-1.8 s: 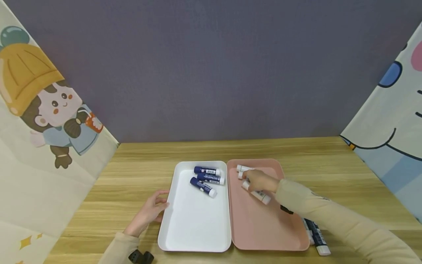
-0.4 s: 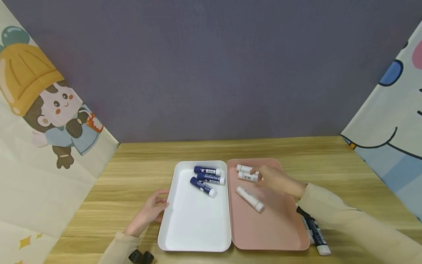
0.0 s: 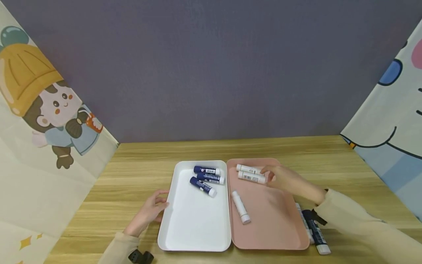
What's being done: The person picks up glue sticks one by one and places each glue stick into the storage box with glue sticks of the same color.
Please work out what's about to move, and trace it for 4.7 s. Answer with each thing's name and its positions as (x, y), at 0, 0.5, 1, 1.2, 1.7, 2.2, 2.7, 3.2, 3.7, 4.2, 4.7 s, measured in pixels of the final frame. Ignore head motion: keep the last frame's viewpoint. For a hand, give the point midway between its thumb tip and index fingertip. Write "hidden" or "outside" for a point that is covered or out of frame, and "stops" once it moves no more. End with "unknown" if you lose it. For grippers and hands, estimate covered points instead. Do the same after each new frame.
dark blue glue stick: (316, 232) (316, 232) (316, 232) (316, 232) (316, 232) (316, 232) (316, 232) (317, 232) (318, 232) (320, 223) (315, 212)
right hand: (266, 180) (286, 184) (307, 193) (312, 199) (315, 209) (315, 214) (312, 216) (312, 218) (313, 217) (314, 210) (308, 198)

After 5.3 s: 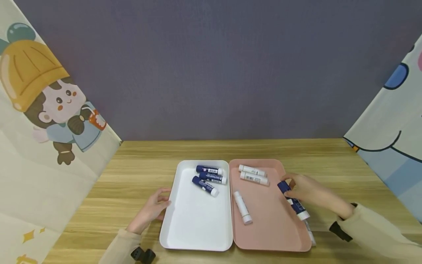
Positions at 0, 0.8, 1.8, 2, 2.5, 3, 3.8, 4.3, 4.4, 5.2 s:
dark blue glue stick: (293, 201) (265, 190) (237, 187) (232, 188) (220, 192) (210, 196) (209, 201) (209, 204) (210, 204) (203, 218)
right hand: (286, 189) (256, 180) (228, 178) (222, 180) (210, 184) (200, 190) (200, 198) (200, 200) (200, 199) (205, 191)

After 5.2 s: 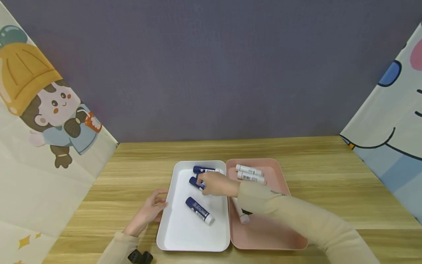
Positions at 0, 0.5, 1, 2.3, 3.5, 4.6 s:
white glue stick: (309, 236) (309, 236) (309, 236) (309, 236) (309, 236) (311, 207)
right hand: (202, 191) (215, 187) (235, 181) (291, 177) (305, 197) (305, 201)

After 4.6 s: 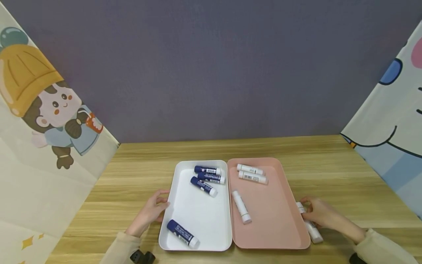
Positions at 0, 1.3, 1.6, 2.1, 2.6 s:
white glue stick: (309, 222) (307, 210) (306, 203) (294, 197) (283, 195)
right hand: (306, 212) (309, 199) (306, 193) (294, 188) (283, 188)

